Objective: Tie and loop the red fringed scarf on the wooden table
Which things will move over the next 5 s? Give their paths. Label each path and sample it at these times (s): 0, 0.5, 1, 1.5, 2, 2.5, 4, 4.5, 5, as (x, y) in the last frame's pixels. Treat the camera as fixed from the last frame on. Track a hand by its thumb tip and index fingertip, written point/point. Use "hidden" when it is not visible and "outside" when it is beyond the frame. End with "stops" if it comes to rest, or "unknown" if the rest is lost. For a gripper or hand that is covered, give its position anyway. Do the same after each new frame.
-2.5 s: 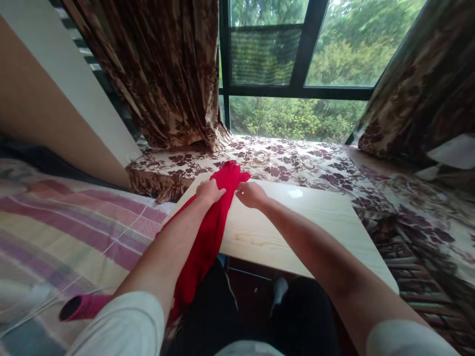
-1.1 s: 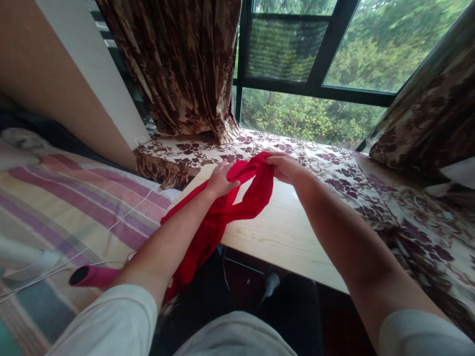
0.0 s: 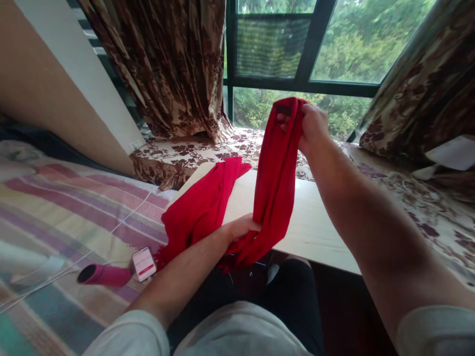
red fringed scarf: (275, 183) (264, 205) (264, 182) (264, 209) (263, 192) (261, 191) (244, 180) (241, 180) (246, 172)
left hand: (264, 231)/(273, 223) (223, 268)/(244, 247) (250, 197)/(256, 192) (247, 204)/(243, 196) (241, 193)/(239, 190) (249, 191)/(249, 189) unknown
right hand: (297, 111)/(293, 104) (326, 138)/(332, 133) (342, 116)/(344, 122) (309, 156)/(310, 155) (310, 174)/(309, 172) unknown

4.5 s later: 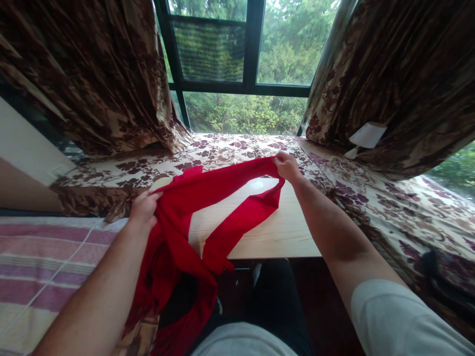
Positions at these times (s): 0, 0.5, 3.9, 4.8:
red fringed scarf: (200, 193) (202, 184) (209, 191) (213, 182)
left hand: (165, 194)/(162, 188) (153, 188)/(158, 184) (175, 184)/(167, 182) (194, 166)/(188, 159)
right hand: (274, 159)/(272, 161) (276, 149)/(276, 157) (256, 166)/(257, 168) (255, 188)/(250, 184)

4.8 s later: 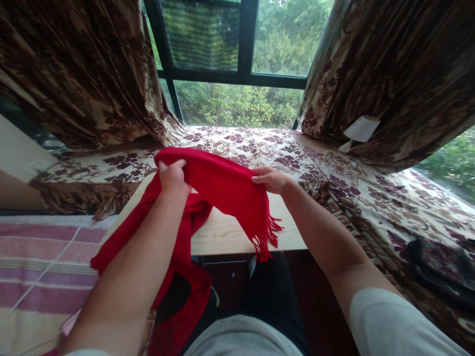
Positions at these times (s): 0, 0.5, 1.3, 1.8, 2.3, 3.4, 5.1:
red fringed scarf: (208, 176) (200, 168) (200, 180) (211, 197) (215, 196) (224, 195) (219, 192)
left hand: (187, 159)/(180, 152) (167, 157)/(160, 161) (168, 169)/(157, 164) (211, 182)/(206, 178) (202, 186)/(196, 181) (210, 185)/(220, 193) (206, 188)/(202, 182)
right hand: (252, 182)/(247, 178) (260, 160)/(257, 169) (263, 194)/(259, 193) (220, 182)/(224, 184) (234, 164)/(235, 168) (231, 161)/(234, 161) (245, 161)/(242, 161)

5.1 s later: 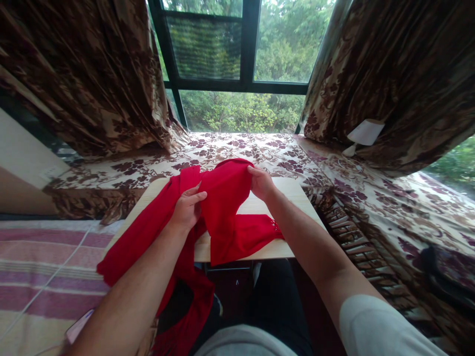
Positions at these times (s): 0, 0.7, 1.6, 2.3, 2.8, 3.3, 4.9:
red fringed scarf: (221, 198) (221, 201) (221, 205) (224, 201) (223, 189) (222, 202) (222, 164)
left hand: (208, 194)/(204, 188) (205, 178)/(207, 178) (207, 185)/(205, 185) (221, 177)/(221, 177) (198, 185)/(200, 181) (195, 197)/(198, 196) (171, 154)/(178, 152)
right hand: (246, 167)/(244, 167) (243, 170)/(246, 175) (228, 174)/(227, 177) (236, 165)/(238, 168) (249, 160)/(253, 164) (249, 174)/(251, 181) (285, 99)/(268, 115)

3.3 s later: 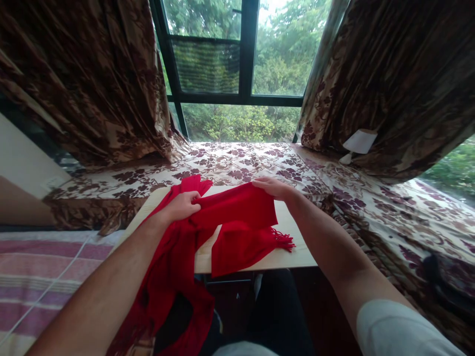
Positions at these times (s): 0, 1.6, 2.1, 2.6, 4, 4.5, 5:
red fringed scarf: (223, 211) (223, 174) (225, 197) (226, 219) (221, 206) (227, 197) (228, 197)
left hand: (196, 206)/(199, 205) (174, 165)/(181, 163) (185, 181)/(186, 181) (212, 204)/(210, 205) (201, 210)/(208, 204) (190, 206)/(195, 205) (190, 205)/(188, 201)
right hand: (249, 183)/(251, 190) (281, 115)/(265, 129) (276, 176)/(286, 179) unknown

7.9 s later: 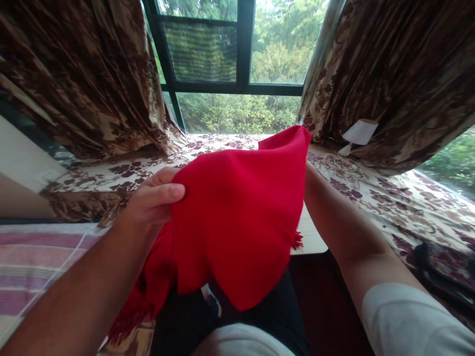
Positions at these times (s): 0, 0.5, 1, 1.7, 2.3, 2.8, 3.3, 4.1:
red fringed scarf: (237, 213) (217, 187) (215, 196) (231, 199) (231, 197) (233, 195) (233, 194) (235, 200)
left hand: (166, 199)/(181, 193) (188, 184)/(194, 180) (197, 193)/(196, 193) (222, 210)/(221, 199) (224, 213)/(221, 199) (224, 213)/(221, 199) (228, 209)/(220, 201) (239, 195)/(236, 186)

